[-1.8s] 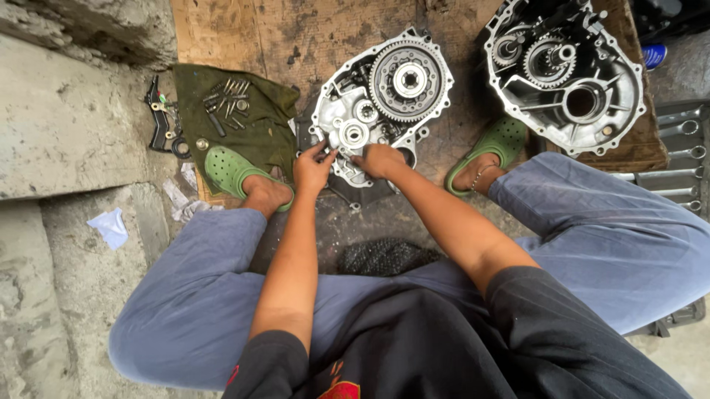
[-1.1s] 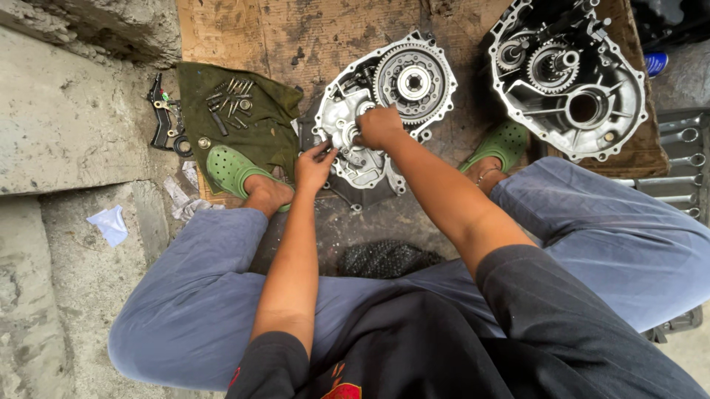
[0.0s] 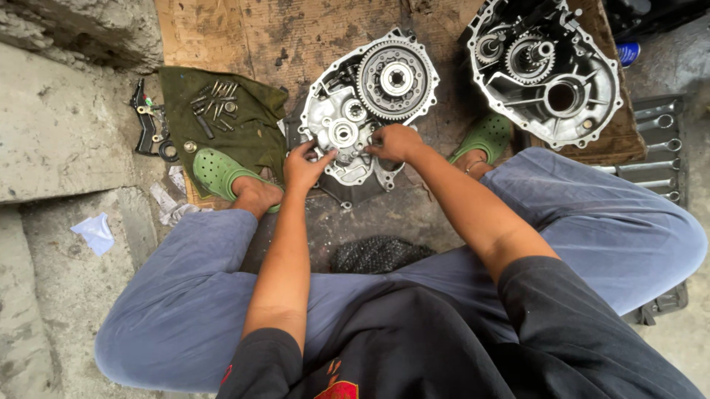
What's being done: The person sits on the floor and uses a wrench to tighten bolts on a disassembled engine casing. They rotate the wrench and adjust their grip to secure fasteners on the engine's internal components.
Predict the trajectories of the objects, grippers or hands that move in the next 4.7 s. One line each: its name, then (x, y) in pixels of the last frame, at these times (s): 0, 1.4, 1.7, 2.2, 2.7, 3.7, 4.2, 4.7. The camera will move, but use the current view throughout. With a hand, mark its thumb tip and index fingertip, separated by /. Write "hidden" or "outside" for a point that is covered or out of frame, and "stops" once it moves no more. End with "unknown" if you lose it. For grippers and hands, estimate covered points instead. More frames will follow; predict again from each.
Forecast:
small silver combination wrench: (365, 151) (363, 158) (361, 144) (349, 141) (356, 146) (357, 160) (354, 149) (355, 153)
right hand: (367, 152)/(376, 143) (362, 162)/(364, 156) (363, 148)/(369, 141) (352, 145)/(349, 129) (354, 149)/(358, 133) (359, 163)/(362, 156) (356, 156)/(359, 145) (352, 158)/(366, 148)

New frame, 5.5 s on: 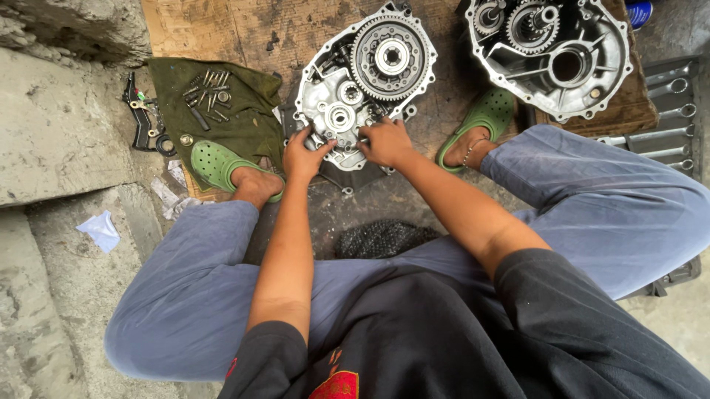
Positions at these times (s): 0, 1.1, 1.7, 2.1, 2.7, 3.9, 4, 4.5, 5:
small silver combination wrench: (357, 141) (352, 171) (359, 133) (349, 127) (359, 176) (360, 174) (359, 173) (357, 134) (362, 145)
right hand: (359, 148)/(363, 139) (346, 150)/(347, 162) (366, 137)/(367, 133) (355, 126)/(351, 123) (350, 156)/(349, 159) (352, 157)/(355, 163) (351, 156)/(349, 160) (366, 137)/(362, 131) (362, 148)/(366, 145)

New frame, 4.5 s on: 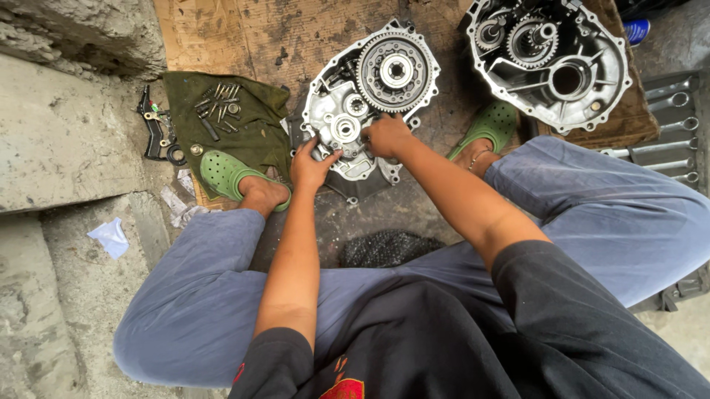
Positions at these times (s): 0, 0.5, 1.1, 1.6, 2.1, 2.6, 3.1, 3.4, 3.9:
small silver combination wrench: (362, 145) (367, 157) (367, 146) (353, 142) (367, 159) (374, 145) (355, 140) (361, 143) (364, 170)
right hand: (371, 149)/(367, 143) (366, 159)/(370, 156) (368, 150)/(369, 145) (356, 137)/(354, 137) (363, 160)/(378, 158) (367, 146)/(369, 144) (360, 137)/(360, 137) (363, 147)/(368, 139) (354, 158)/(354, 157)

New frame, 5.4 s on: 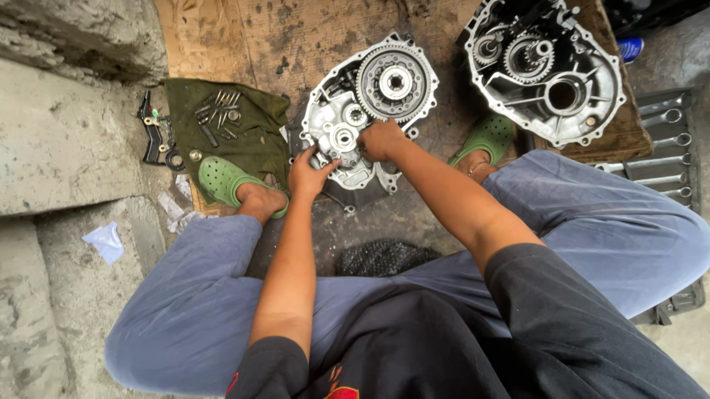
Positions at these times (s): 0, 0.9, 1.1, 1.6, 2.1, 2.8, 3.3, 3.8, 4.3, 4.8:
small silver combination wrench: (358, 152) (368, 157) (363, 151) (369, 161) (364, 151) (368, 163) (361, 135) (360, 150) (362, 152) (371, 172)
right hand: (365, 157)/(364, 149) (375, 160)/(377, 155) (364, 154)/(365, 148) (366, 164)/(372, 159) (368, 153)/(368, 147) (369, 165)/(379, 160) (369, 140)/(372, 135) (366, 154)/(365, 146) (367, 154)/(372, 148) (362, 154)/(363, 156)

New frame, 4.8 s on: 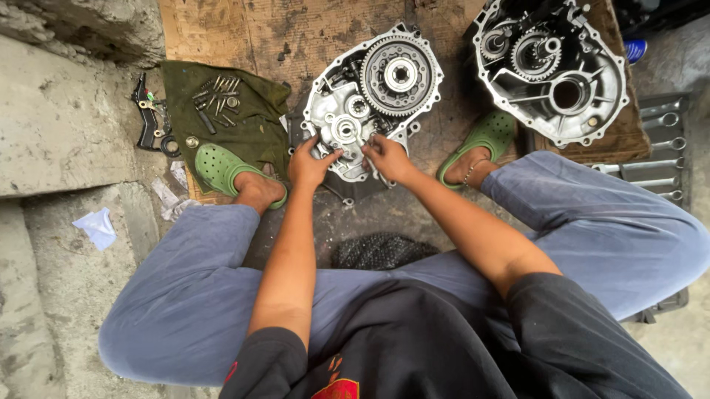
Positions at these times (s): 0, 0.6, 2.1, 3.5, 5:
small silver combination wrench: (371, 165) (355, 141) (365, 147) (366, 150) (357, 142)
right hand: (361, 146)/(363, 148) (360, 136)/(359, 137) (369, 149)/(370, 143) (371, 152)/(371, 146) (360, 149)/(356, 135)

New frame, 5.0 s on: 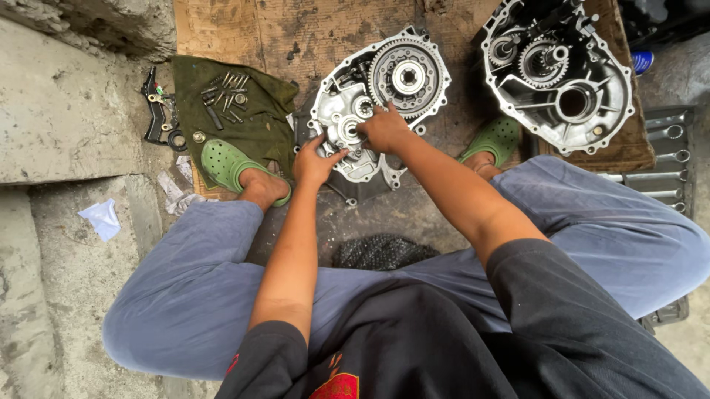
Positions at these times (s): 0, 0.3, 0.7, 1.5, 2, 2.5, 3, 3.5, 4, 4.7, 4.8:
small silver combination wrench: (362, 143) (357, 145) (373, 183) (356, 144) (379, 177) (367, 151) (358, 145) (369, 182) (358, 143) (367, 157) (365, 162)
right hand: (365, 150)/(361, 136) (363, 149)/(360, 141) (360, 165)/(369, 164) (363, 146)/(362, 142) (363, 164)/(370, 164) (370, 154)/(370, 147) (366, 144)/(368, 144) (360, 159)/(360, 162) (365, 147)/(364, 142) (366, 158)/(375, 158) (363, 162)/(370, 164)

